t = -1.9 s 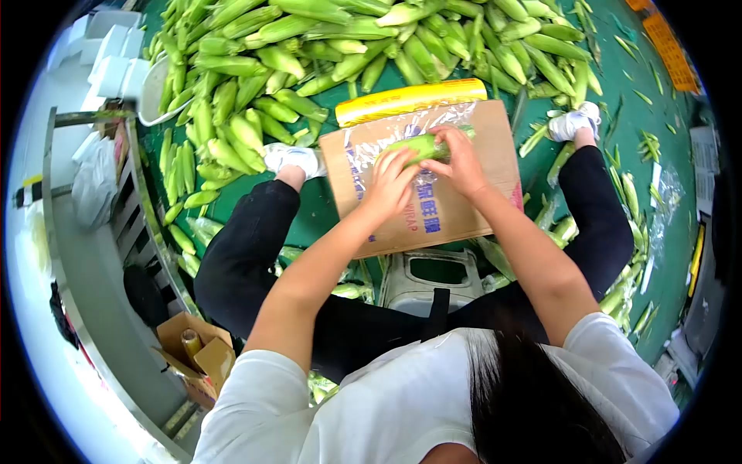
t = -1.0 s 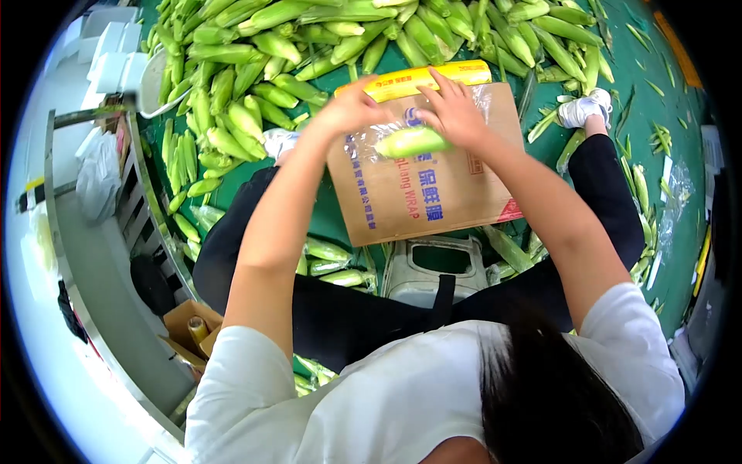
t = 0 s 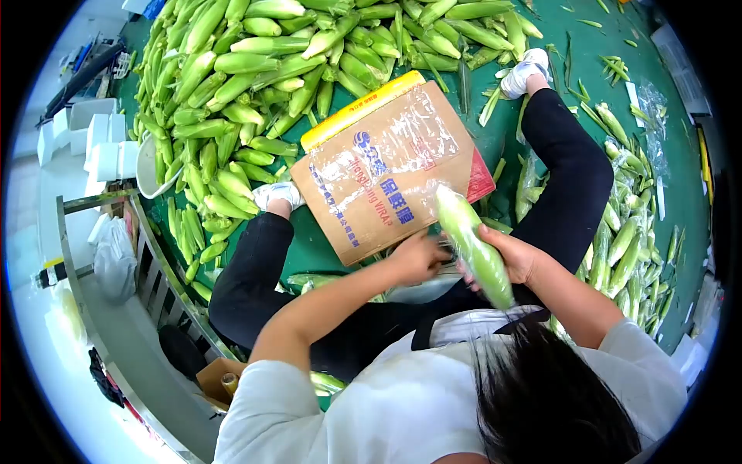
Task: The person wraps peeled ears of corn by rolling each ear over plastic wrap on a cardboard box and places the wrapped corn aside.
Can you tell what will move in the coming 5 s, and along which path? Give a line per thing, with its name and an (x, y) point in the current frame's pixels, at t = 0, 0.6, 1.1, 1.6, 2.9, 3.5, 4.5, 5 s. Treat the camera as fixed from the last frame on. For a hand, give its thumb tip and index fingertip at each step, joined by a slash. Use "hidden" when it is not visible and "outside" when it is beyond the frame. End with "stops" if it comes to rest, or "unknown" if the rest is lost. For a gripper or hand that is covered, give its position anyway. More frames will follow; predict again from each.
green ear of corn: (474, 246) (594, 147) hidden hidden hidden hidden hidden hidden
green ear of corn: (274, 45) (274, 45) (274, 45) (378, 143) (359, 150) (414, 252) (550, 200) hidden
left hand: (428, 270)/(447, 257) (480, 179)/(492, 166) (258, 62)/(258, 77) (354, 174)/(349, 152) (339, 93)/(336, 85) (407, 137)/(408, 116) (489, 203)/(504, 183) (332, 48)/(319, 34)
right hand: (477, 225)/(453, 245) (606, 194)/(624, 167) (592, 96)/(595, 82) (443, 156)/(450, 154) (356, 117)/(360, 99) (415, 277)/(400, 264) (582, 236)/(579, 185) (606, 139)/(610, 112)

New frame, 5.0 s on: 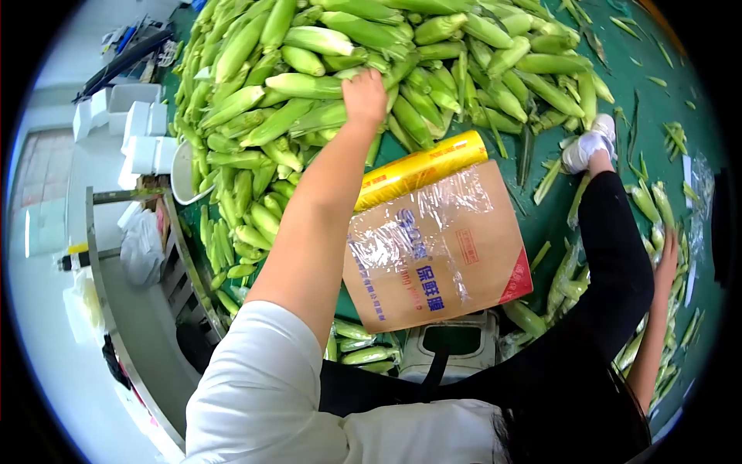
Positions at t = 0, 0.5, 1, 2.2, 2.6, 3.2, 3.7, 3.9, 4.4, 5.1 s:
green ear of corn: (373, 79) (403, 208) (401, 218) (419, 214) (428, 288) (526, 393) (498, 386) (644, 278) hidden hidden
green ear of corn: hidden hidden hidden hidden hidden hidden hidden hidden (408, 115) (419, 267)
left hand: (383, 95)/(369, 77) (396, 246)/(375, 218) (397, 239)/(401, 217) (340, 186)/(337, 175) (458, 249)/(474, 231) (464, 335)/(486, 317) (456, 406)/(481, 370) (472, 291)/(484, 275) (419, 110)/(418, 124) (397, 278)/(406, 254)
right hand: (655, 251)/(669, 225) (472, 211)/(487, 207) (418, 228)/(417, 213) (402, 232)/(391, 204) (435, 307)/(418, 283) (541, 385)/(509, 375) (534, 400)/(529, 375) (634, 329)/(655, 312) (655, 224)/(660, 204) (442, 276)/(446, 262)

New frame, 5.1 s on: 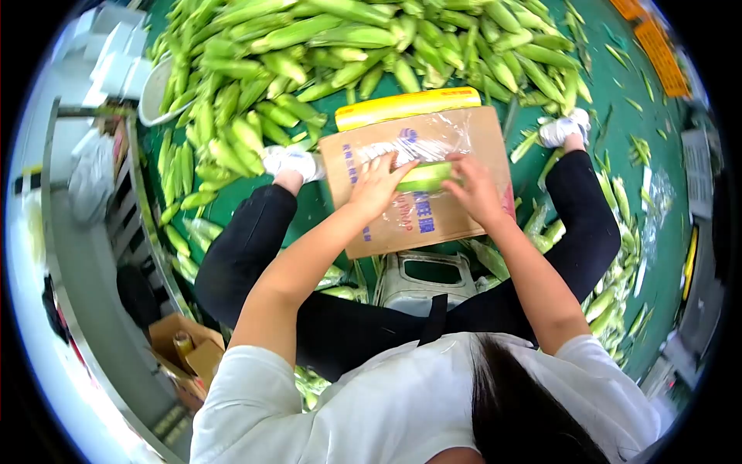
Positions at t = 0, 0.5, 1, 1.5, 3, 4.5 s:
green ear of corn: (425, 176) (412, 167) (422, 192) (408, 183) (538, 305) hidden
left hand: (398, 189)/(414, 162) (391, 216)/(394, 210) (367, 208)/(365, 209) (435, 163)/(439, 148) (495, 276)/(521, 259) (443, 178)/(482, 207)
right hand: (448, 187)/(454, 173) (442, 185)/(426, 156) (455, 204)/(439, 177) (436, 168)/(442, 142) (533, 320)/(512, 281) (547, 145)/(538, 141)

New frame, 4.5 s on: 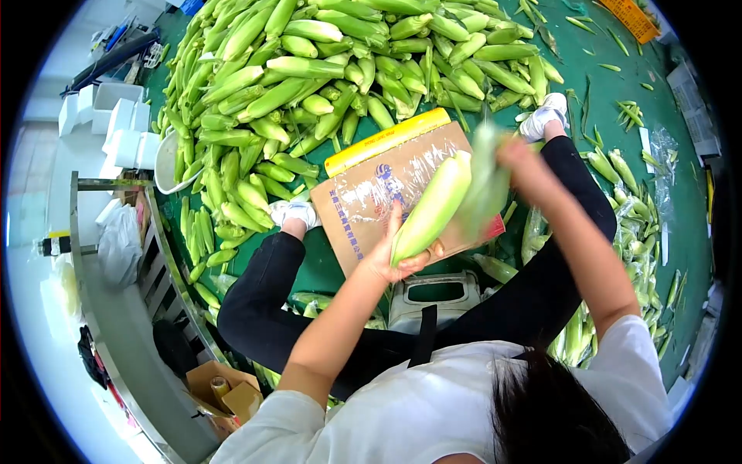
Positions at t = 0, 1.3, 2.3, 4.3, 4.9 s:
green ear of corn: (432, 209) (387, 180) (412, 205) (622, 224) hidden
loose green corn husk: (485, 180) (519, 169) stops
left hand: (399, 203)/(440, 222) (362, 214)/(357, 213) (429, 170)/(435, 158) (518, 261)/(527, 260) (346, 140)/(327, 133)
right hand: (494, 143)/(486, 143) (414, 187)/(386, 171) (404, 227)/(391, 209) (659, 214)/(647, 208) (527, 145)/(528, 139)

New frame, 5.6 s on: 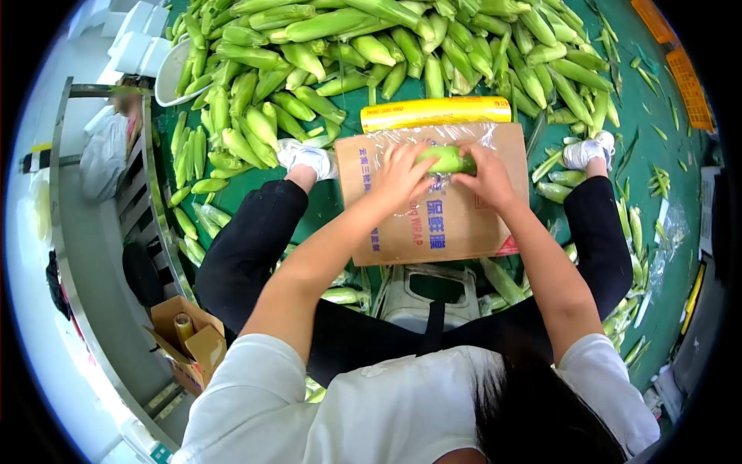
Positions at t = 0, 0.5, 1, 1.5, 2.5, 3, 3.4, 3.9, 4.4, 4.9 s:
green ear of corn: (441, 160) (447, 211) (434, 151) (446, 246) (521, 319) hidden hidden hidden hidden hidden
green ear of corn: hidden hidden hidden hidden hidden hidden (396, 69) (442, 183) (425, 164) (436, 207)
left hand: (431, 191)/(436, 166) (395, 227)/(398, 221) (379, 104)/(370, 85) (481, 204)/(501, 191) (486, 316)/(514, 290) (373, 76)/(372, 81) (391, 74)/(404, 91) (412, 198)/(421, 166) (404, 220)/(405, 208) (410, 196)/(411, 191)
right hand: (460, 174)/(461, 154) (472, 222)/(457, 194) (440, 161)/(438, 130) (448, 275)/(440, 256) (534, 349)/(546, 300) (626, 330)/(640, 335) (563, 198)/(569, 185) (510, 213)/(515, 214) (457, 188)/(442, 157) (467, 218)/(449, 201)

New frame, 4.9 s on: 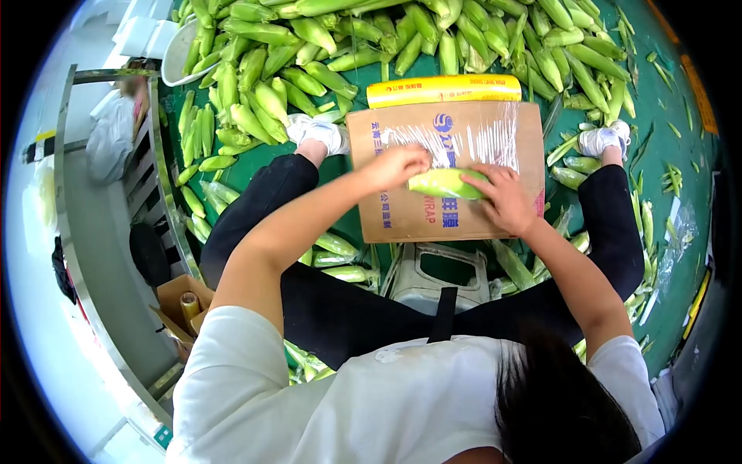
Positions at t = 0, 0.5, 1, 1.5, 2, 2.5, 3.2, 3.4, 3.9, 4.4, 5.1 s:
green ear of corn: (450, 183) (448, 134) (444, 288) (569, 337) (560, 329) hidden hidden hidden hidden hidden hidden
green ear of corn: hidden hidden hidden hidden hidden outside (444, 132) (478, 137) (457, 151) (460, 141) (463, 167)
left hand: (423, 172)/(425, 166) (425, 69)/(426, 57) (487, 191)/(509, 176) (487, 294)/(498, 291) (526, 323)/(543, 306) (337, 12)/outside (446, 157)/(441, 128) (455, 161)/(465, 121) (456, 160)/(477, 136) (422, 191)/(422, 182) (418, 215)/(415, 188)
right hand: (482, 196)/(464, 178) (429, 148)/(434, 122) (456, 314)/(439, 288) (595, 326)/(561, 313) (578, 344)/(599, 317) (651, 309)/(663, 314) (530, 135)/(531, 121) (526, 176)/(544, 180) (537, 186)/(539, 186) (458, 163)/(439, 131) (477, 187)/(469, 153)

